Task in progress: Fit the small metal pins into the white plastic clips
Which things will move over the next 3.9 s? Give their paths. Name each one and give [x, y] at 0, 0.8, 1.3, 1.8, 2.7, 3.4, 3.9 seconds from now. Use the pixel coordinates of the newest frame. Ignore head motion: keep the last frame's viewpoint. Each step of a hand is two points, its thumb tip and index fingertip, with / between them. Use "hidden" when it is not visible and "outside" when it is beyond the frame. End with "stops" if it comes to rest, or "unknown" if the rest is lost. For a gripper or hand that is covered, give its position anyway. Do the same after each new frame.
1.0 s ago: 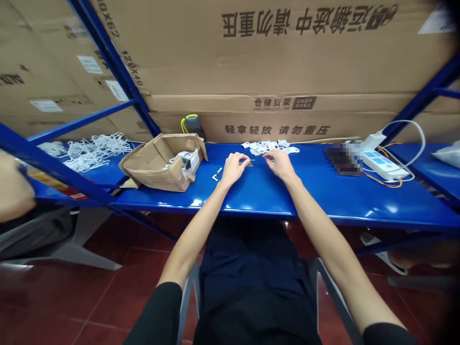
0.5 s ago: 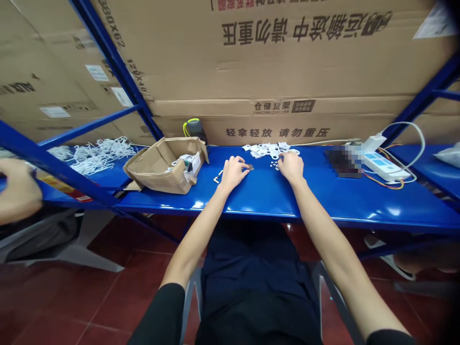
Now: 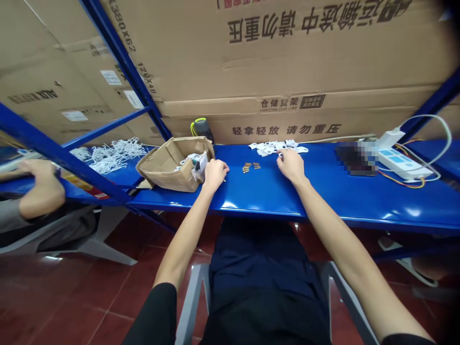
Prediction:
small brass pin: [226, 171] [258, 159] [259, 165] [255, 167] hidden hidden hidden
small brass pin: [224, 180] [224, 180] [224, 180] [224, 180] [244, 166] [259, 159] [259, 162]
left hand: [228, 169]/[228, 169] [260, 159]/[260, 160] [259, 165]/[260, 166] [256, 170]/[256, 168] [243, 166]/[245, 166] [259, 161]/[260, 161] [261, 162]/[260, 162]
right hand: [280, 157]/[276, 154] [261, 159]/[260, 159] [263, 165]/[261, 166] [282, 160]/[278, 160] [262, 165]/[257, 160] stops

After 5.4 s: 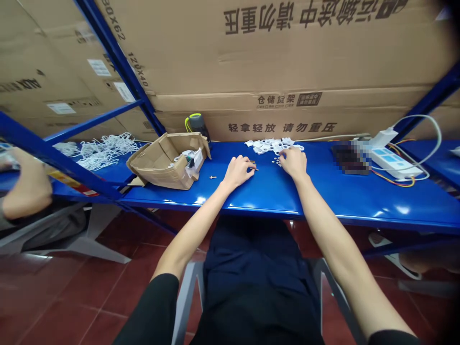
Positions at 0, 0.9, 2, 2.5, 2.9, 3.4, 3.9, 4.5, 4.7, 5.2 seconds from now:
small brass pin: [212, 177] [212, 177] [256, 159] [251, 170] hidden hidden hidden hidden hidden hidden
left hand: [254, 169]/[256, 169] [252, 165]/[252, 163] [260, 160]/[258, 162] [252, 169]/[250, 169] [247, 168]/[246, 167] [239, 170]/[239, 171] [248, 170]/[248, 172] [244, 160]/[249, 158] [242, 161]/[251, 160] [243, 162]/[252, 162]
right hand: [283, 155]/[279, 155] [284, 153]/[280, 154] [257, 161]/[253, 160] [277, 156]/[275, 155] [277, 153]/[278, 157] [276, 151]/[277, 155] [278, 150]/[278, 154] [277, 155]/[271, 155] [280, 155]/[274, 155] [270, 160]/[267, 159]

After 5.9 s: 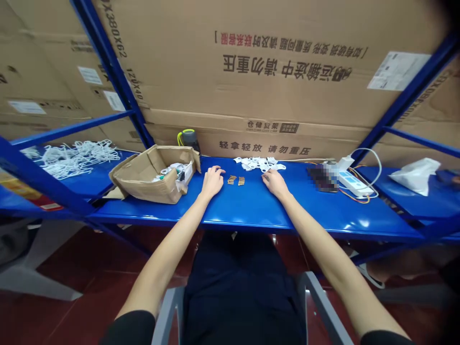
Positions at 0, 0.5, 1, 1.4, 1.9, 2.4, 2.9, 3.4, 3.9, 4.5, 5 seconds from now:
left hand: [220, 175]/[226, 172] [217, 175]/[224, 172] [218, 173]/[225, 171] [218, 173]/[225, 171] [218, 173]/[225, 171] [218, 173]/[225, 171] [218, 173]/[225, 171] [218, 173]/[225, 171] [219, 173]/[226, 172] [240, 184]/[238, 183] [241, 185]/[240, 186]
right hand: [263, 176]/[261, 177] [273, 170]/[269, 170] [281, 177]/[276, 174] [283, 176]/[275, 176] [262, 184]/[266, 172] [265, 182]/[270, 172] [270, 178]/[268, 171] [269, 181]/[265, 179] [268, 181]/[265, 178] [277, 175]/[272, 173] [276, 176]/[271, 175]

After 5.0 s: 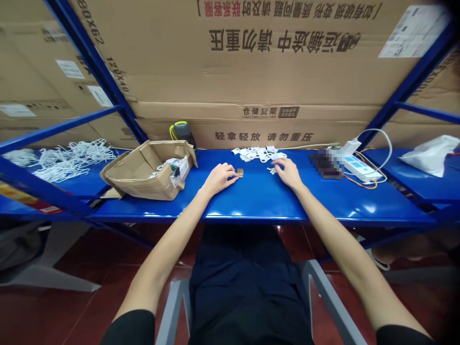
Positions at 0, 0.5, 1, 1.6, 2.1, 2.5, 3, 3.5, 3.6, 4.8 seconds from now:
small brass pin: [238, 178] [242, 180] [250, 180] stops
small white plastic clip: hidden hidden hidden hidden hidden hidden hidden hidden [266, 168] [252, 178]
left hand: [239, 178]/[238, 179] [241, 180]/[238, 180] [249, 180]/[249, 180] stops
right hand: [276, 166]/[270, 165] [269, 169]/[265, 168] [254, 182]/[250, 182] [253, 182]/[250, 183] [253, 181]/[252, 182] [270, 168]/[269, 166] [271, 167]/[270, 171] [270, 169]/[269, 171] [267, 170]/[265, 171] [250, 180]/[252, 178]

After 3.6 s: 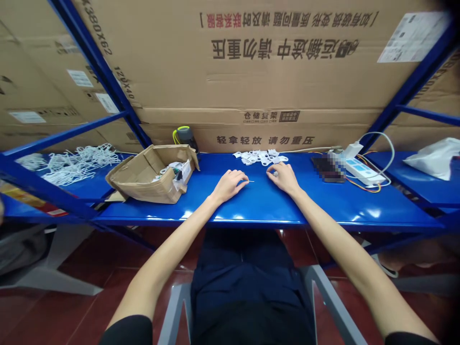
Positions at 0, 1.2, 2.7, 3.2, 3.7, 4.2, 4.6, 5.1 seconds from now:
small white plastic clip: [268, 172] [254, 182] [252, 183] [250, 188] stops
left hand: [248, 182]/[247, 182] [248, 182]/[247, 183] [249, 184]/[249, 184] [240, 179]/[242, 179] [233, 178]/[239, 180] [236, 180]/[240, 181] [241, 184]/[246, 185] [247, 187]/[249, 187]
right hand: [269, 173]/[267, 174] [252, 184]/[254, 182] [252, 183]/[252, 185] [251, 188]/[252, 190] [251, 190]/[253, 192] [251, 189]/[252, 190] [254, 183]/[251, 183] [251, 184]/[251, 186]

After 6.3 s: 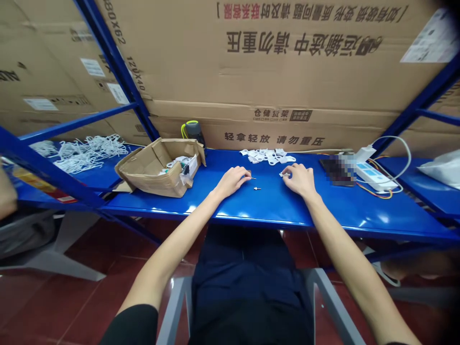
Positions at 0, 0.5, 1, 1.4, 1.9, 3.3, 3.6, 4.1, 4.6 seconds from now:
small brass pin: [254, 178] [254, 179] [254, 179] [258, 180] [260, 177] [259, 170] stops
small white plastic clip: [282, 175] [276, 178] [264, 178] [263, 178] [264, 177] [263, 170] [263, 171] [261, 168] [259, 170]
left hand: [251, 177]/[250, 179] [251, 178]/[250, 179] [252, 178]/[251, 180] [256, 180]/[254, 180] [258, 177]/[257, 177] [258, 169]/[257, 171] stops
right hand: [285, 175]/[283, 176] [277, 176]/[276, 179] [265, 177]/[266, 181] [263, 176]/[266, 181] [263, 175]/[269, 180] [262, 165]/[265, 171] [262, 165]/[265, 172] [262, 166]/[261, 169] [259, 171]/[259, 173]

